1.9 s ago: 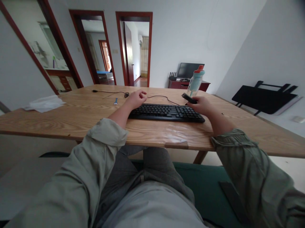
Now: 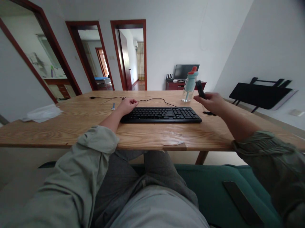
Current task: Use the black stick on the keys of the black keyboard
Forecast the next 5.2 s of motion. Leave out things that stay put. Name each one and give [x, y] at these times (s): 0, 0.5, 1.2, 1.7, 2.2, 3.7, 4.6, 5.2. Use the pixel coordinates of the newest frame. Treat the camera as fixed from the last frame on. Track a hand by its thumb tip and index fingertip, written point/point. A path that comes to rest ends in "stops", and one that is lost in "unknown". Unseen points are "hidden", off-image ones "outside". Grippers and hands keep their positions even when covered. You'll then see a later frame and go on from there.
black stick tool: [201, 91] [173, 96] [175, 101] [175, 100] [175, 100] [178, 99] stops
left hand: [139, 104]/[138, 106] [164, 113]/[164, 112] [161, 117]/[161, 118] [163, 120]/[164, 119] [162, 119]/[163, 118] [162, 118]/[165, 118] stops
right hand: [193, 99]/[196, 103] [162, 103]/[169, 109] [163, 107]/[171, 110] [163, 106]/[174, 110] [165, 104]/[174, 109] [167, 104]/[175, 109] [168, 106]/[174, 108] [167, 107]/[173, 111]

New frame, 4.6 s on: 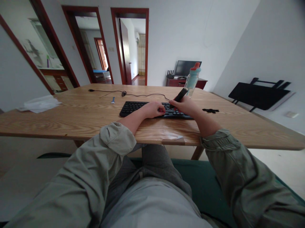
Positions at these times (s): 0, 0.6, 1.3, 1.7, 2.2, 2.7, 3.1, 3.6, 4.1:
black stick tool: [180, 96] [178, 97] [179, 108] [180, 117] [187, 110] [183, 102] [184, 103] [183, 117] [187, 104]
right hand: [168, 102]/[174, 104] [167, 103]/[173, 107] [168, 111]/[173, 111] [169, 118]/[173, 117] [174, 115]/[176, 113] [171, 110]/[173, 109] [172, 111]/[173, 110] [172, 121]/[173, 117] [174, 112]/[174, 109]

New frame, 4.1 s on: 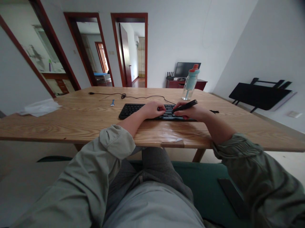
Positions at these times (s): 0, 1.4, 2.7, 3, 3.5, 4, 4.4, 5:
black stick tool: [186, 106] [183, 100] [183, 101] [183, 102] [182, 102] [178, 100] [174, 98] [173, 99]
left hand: [164, 112]/[165, 113] [165, 115]/[166, 116] [167, 117]/[168, 118] [163, 114]/[165, 115] [163, 114]/[164, 114] [163, 115]/[165, 116] stops
right hand: [174, 114]/[173, 111] [172, 109]/[174, 107] [174, 112]/[174, 109] [175, 113]/[174, 110] [171, 111]/[172, 109] [168, 110]/[170, 108] [166, 108]/[167, 108] [166, 110]/[164, 108]

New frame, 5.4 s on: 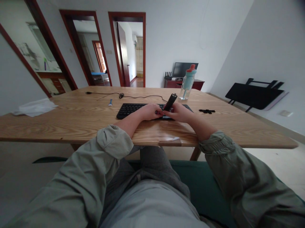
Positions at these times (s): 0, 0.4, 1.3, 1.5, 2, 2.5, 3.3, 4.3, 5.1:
black stick tool: [170, 103] [176, 103] [176, 102] [176, 106] [179, 107] [176, 101] [175, 98] [171, 98] [170, 98]
right hand: [162, 113]/[162, 113] [165, 111]/[167, 110] [167, 111]/[167, 110] [166, 114]/[166, 112] [169, 115]/[168, 114] [169, 113]/[166, 110] [166, 108]/[168, 106] [164, 107]/[165, 105] [164, 109]/[166, 108]

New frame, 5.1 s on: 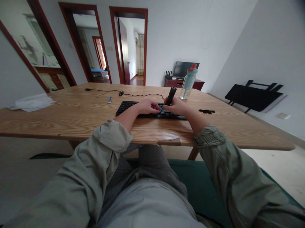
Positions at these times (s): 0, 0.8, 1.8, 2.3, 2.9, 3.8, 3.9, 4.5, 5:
left hand: [157, 113]/[159, 113] [160, 105]/[161, 105] [165, 104]/[163, 106] [167, 97]/[166, 94] [157, 95]/[157, 97] [139, 95]/[139, 99] [139, 96]/[139, 99] [142, 99]/[141, 103] [166, 107]/[167, 105]
right hand: [163, 108]/[165, 107] [161, 109]/[161, 109] [158, 108]/[154, 105] [158, 107]/[154, 99] [160, 109]/[161, 109] [161, 112]/[161, 110] [161, 112]/[161, 110] [161, 111]/[162, 110] [157, 110]/[156, 105]

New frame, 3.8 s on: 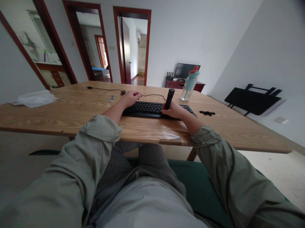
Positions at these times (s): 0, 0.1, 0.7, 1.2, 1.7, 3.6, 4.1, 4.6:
black stick tool: [169, 99] [169, 99] [170, 98] [171, 98] [170, 99] [169, 98] [170, 98] [185, 87]
left hand: [142, 95]/[142, 98] [142, 95]/[142, 98] [145, 99]/[143, 102] [168, 107]/[169, 105] [157, 113]/[159, 114] [165, 116]/[163, 114] [166, 116]/[165, 113] [164, 110]/[164, 108]
right hand: [163, 112]/[163, 110] [163, 112]/[163, 110] [163, 111]/[164, 110] [160, 110]/[158, 105] [165, 97]/[162, 99] [163, 93]/[163, 100] [164, 91]/[165, 99] [173, 80]/[174, 91]

